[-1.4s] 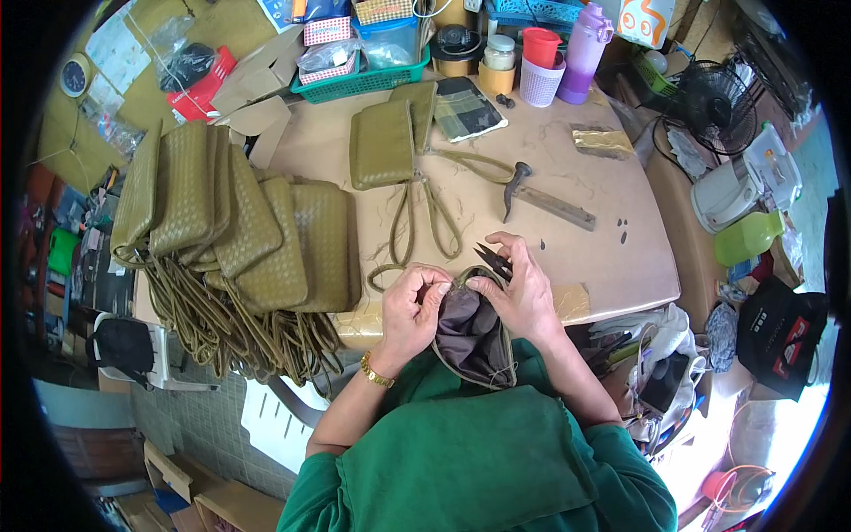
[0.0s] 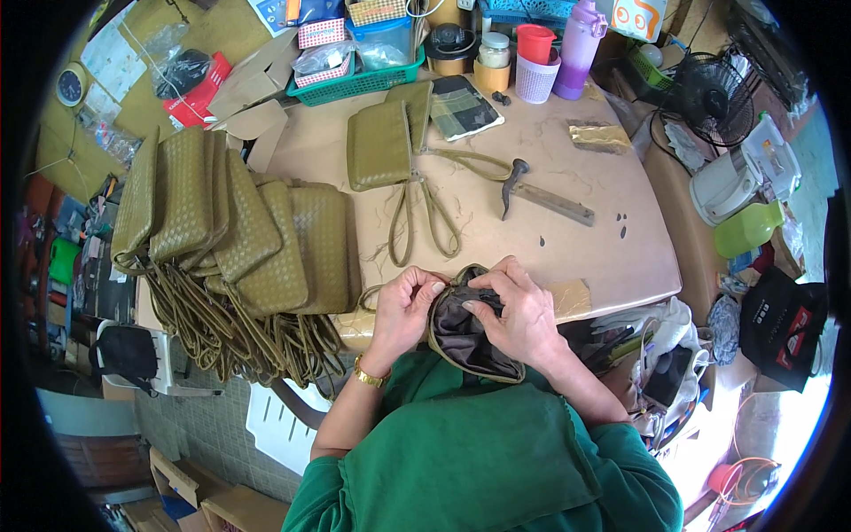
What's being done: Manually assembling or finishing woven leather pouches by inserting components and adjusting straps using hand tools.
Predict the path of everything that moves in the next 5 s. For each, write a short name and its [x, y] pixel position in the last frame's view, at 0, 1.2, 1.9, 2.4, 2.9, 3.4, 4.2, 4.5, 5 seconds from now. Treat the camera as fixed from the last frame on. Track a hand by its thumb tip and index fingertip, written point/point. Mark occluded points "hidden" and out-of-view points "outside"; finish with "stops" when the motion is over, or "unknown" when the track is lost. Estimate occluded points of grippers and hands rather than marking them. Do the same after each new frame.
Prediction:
olive woven leather pouch: [472, 330] [467, 324] [468, 328] [450, 298] [416, 253] [436, 257] [425, 264] [423, 262] [429, 288]
black thread snips: [484, 295] [507, 273] [492, 285] [538, 246] [503, 311] [532, 254] [512, 268] [488, 263] [511, 246]
left hand: [440, 282]/[439, 287] [433, 294]/[429, 267] [444, 306]/[434, 268] [409, 273]/[426, 268] [337, 284]/[315, 296] [431, 286]/[428, 263] [440, 236]/[445, 241] [443, 263]/[439, 237] [484, 289]/[475, 246]
right hand: [473, 307]/[480, 287] [477, 271]/[479, 254] [482, 282]/[471, 269] [502, 254]/[505, 247] [508, 296]/[507, 288] [523, 250]/[521, 242] [503, 270]/[505, 254] [483, 271]/[482, 257] [491, 265]/[493, 261]

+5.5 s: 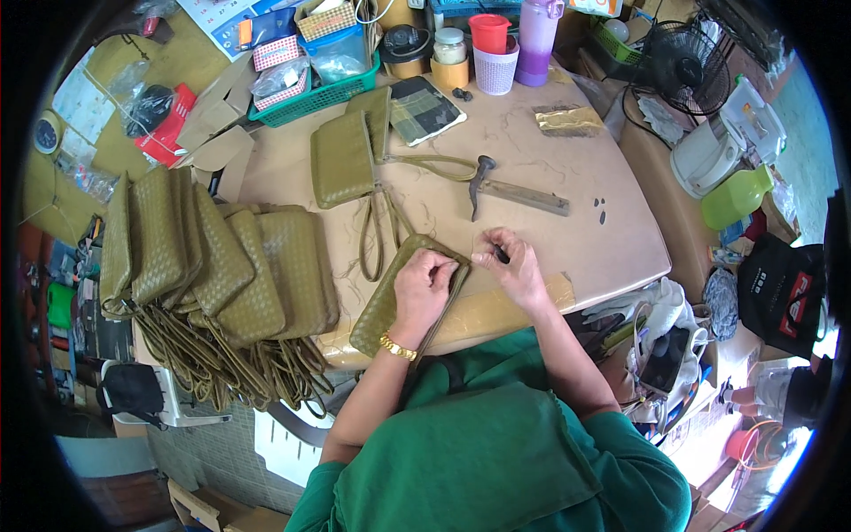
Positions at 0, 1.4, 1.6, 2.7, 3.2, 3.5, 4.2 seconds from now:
olive woven leather pouch: [406, 298] [453, 298] [454, 298] [437, 300] [430, 310] [432, 304] [441, 324]
black thread snips: [500, 253] [512, 268] [516, 261] [469, 252] [437, 279] [440, 279] [464, 278]
left hand: [452, 267]/[447, 264] [419, 275]/[408, 246] [419, 275]/[407, 254] [393, 273]/[386, 269] [389, 272]/[389, 275] [394, 289]/[391, 288] [388, 297]/[393, 257]
right hand: [473, 261]/[478, 258] [471, 271]/[472, 254] [474, 269]/[474, 253] [450, 273]/[466, 224] [440, 293]/[440, 265] [434, 289]/[439, 264] [459, 272]/[436, 250]

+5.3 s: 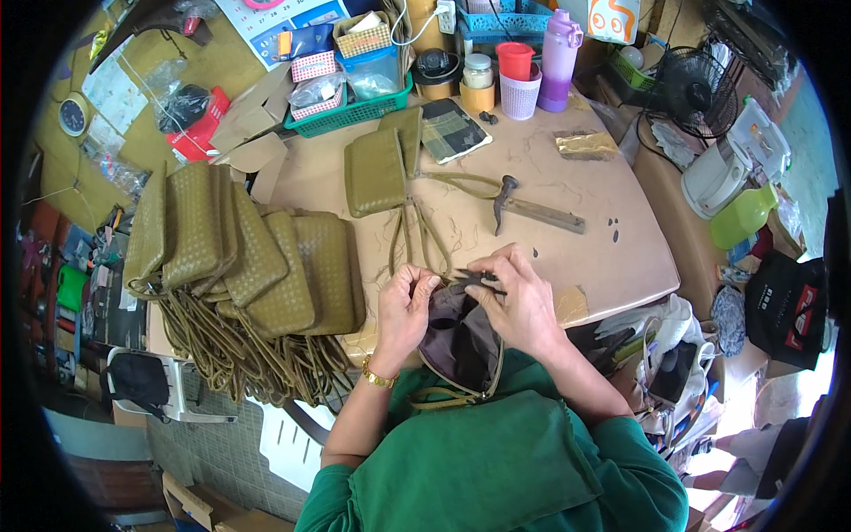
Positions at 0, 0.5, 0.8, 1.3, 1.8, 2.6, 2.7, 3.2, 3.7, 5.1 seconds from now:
olive woven leather pouch: [461, 339] [469, 347] [482, 332] [483, 331] [471, 330] [481, 333] [478, 341] [474, 341] [476, 336] [462, 338]
black thread snips: [480, 281] [489, 303] [496, 272] [489, 265] [471, 296] [487, 284] [476, 291] [472, 295] [497, 283] [485, 306]
left hand: [434, 276]/[431, 282] [441, 284]/[433, 290] [440, 302]/[434, 287] [455, 305]/[460, 289] [435, 284]/[434, 286] [441, 306]/[418, 275] [462, 311]/[443, 277] [447, 300]/[444, 304] [436, 291]/[439, 278] [456, 300]/[448, 299]
right hand: [472, 293]/[479, 272] [468, 302]/[481, 284] [475, 281]/[478, 276] [472, 281]/[477, 283] [467, 308]/[475, 286] [472, 289]/[478, 274] [468, 294]/[473, 282] [469, 293]/[467, 287] [473, 293]/[471, 280] [456, 316]/[467, 299]

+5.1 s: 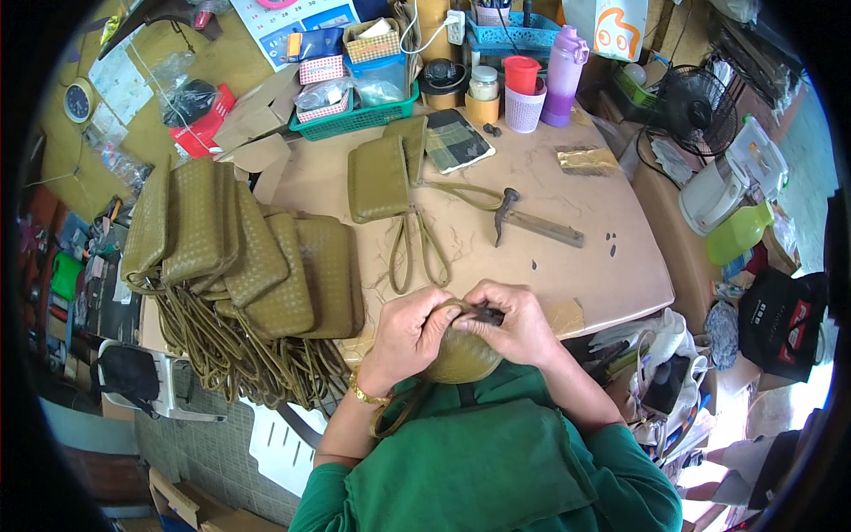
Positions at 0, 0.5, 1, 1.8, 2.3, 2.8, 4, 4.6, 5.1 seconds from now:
olive woven leather pouch: [461, 346] [462, 327] [466, 318] [480, 345] [480, 332] [422, 256] [444, 338] [448, 334] [453, 341]
black thread snips: [484, 315] [524, 283] [550, 282] [498, 288] [475, 277] [440, 322] [504, 294] [475, 240] [440, 205]
left hand: [456, 308]/[448, 307] [435, 318]/[422, 310] [432, 322]/[422, 298] [441, 303]/[438, 309] [439, 314]/[432, 321] [411, 300]/[417, 308] [372, 296]/[376, 301] [466, 361]/[459, 321] [475, 387]/[474, 340]
right hand: [456, 324]/[467, 308] [493, 292]/[497, 286] [526, 292]/[524, 284] [480, 299]/[484, 282] [451, 285]/[458, 282] [443, 323]/[442, 309] [485, 301]/[492, 298] [475, 251]/[482, 234] [528, 228]/[539, 215]

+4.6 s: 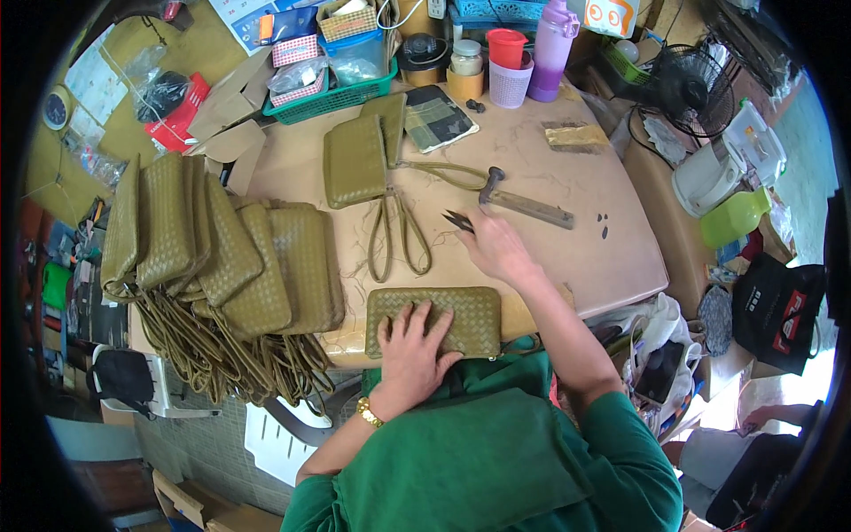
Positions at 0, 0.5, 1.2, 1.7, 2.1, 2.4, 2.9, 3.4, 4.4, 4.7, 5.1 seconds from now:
olive woven leather pouch: [433, 322] [440, 329] [446, 329] [444, 330] [441, 327] [430, 318] [430, 319] [429, 319] [439, 320] [315, 332] [413, 314]
black thread snips: [460, 222] [421, 186] stops
wooden-handled hammer: [523, 205] [530, 209] [418, 275] [427, 269] [439, 274] [507, 248] [539, 292] [526, 281] [437, 248] [506, 231] [519, 285]
left hand: [453, 350]/[444, 308] [463, 376]/[461, 328] [400, 329]/[383, 317] [397, 329]/[380, 319] [465, 373]/[475, 346] [467, 362]/[481, 328] [466, 361]/[486, 331] [463, 362]/[484, 328] [392, 344]/[368, 328] [345, 373]/[314, 375] [458, 367]/[475, 333]
right hand: [460, 234]/[467, 215] [516, 208]/[528, 194] [395, 290]/[399, 270] [402, 280]/[409, 264] [424, 287]/[426, 265] [486, 259]/[497, 238] [522, 298]/[534, 283] [508, 290]/[521, 269] [421, 256]/[431, 237] [495, 241]/[504, 231] [503, 296]/[514, 279]

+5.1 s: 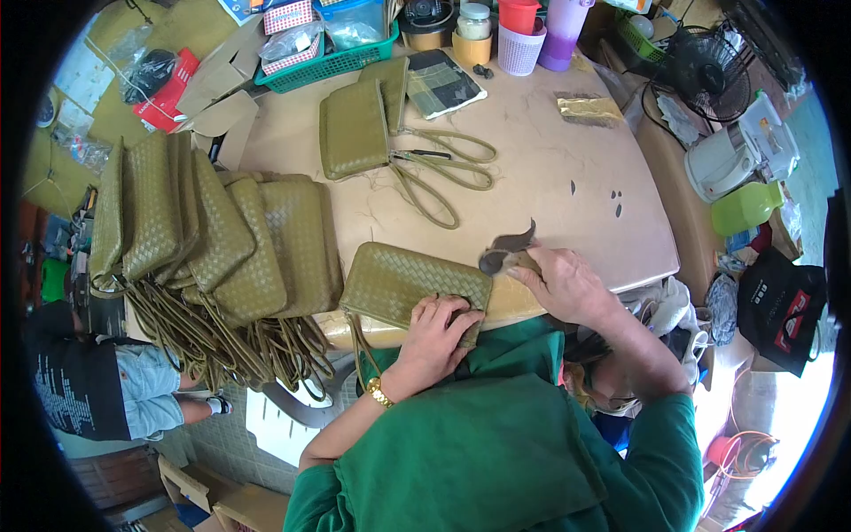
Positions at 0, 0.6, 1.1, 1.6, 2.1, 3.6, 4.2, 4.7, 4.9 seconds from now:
olive woven leather pouch: [416, 291] [418, 291] [403, 289] [428, 293] [428, 303] [117, 212] stops
black thread snips: [424, 154] [424, 154] [424, 154] [424, 154] [424, 154] [424, 154] [412, 137] [431, 150] [464, 147]
wooden-handled hammer: [532, 263] [539, 236] [553, 237] [544, 238] [410, 242] [568, 203] stops
olive woven leather pouch: [354, 129] [354, 129] [354, 129] [354, 129] [354, 129] [354, 129] [345, 126] [400, 234] [398, 232]
left hand: [464, 347]/[483, 312] [441, 338]/[460, 304] [413, 315]/[413, 291] [471, 355]/[486, 333] [447, 340]/[440, 303] [348, 209]/[367, 172] [370, 158]/[372, 139] [426, 303]/[427, 282] [429, 298]/[434, 277]
right hand: [514, 274]/[524, 256] [524, 251]/[532, 229] [464, 294]/[460, 274] [517, 235]/[521, 213] [400, 249]/[410, 231] [482, 150]/[478, 144] [423, 154]/[429, 145] [445, 149]/[440, 136] [467, 173]/[463, 153]

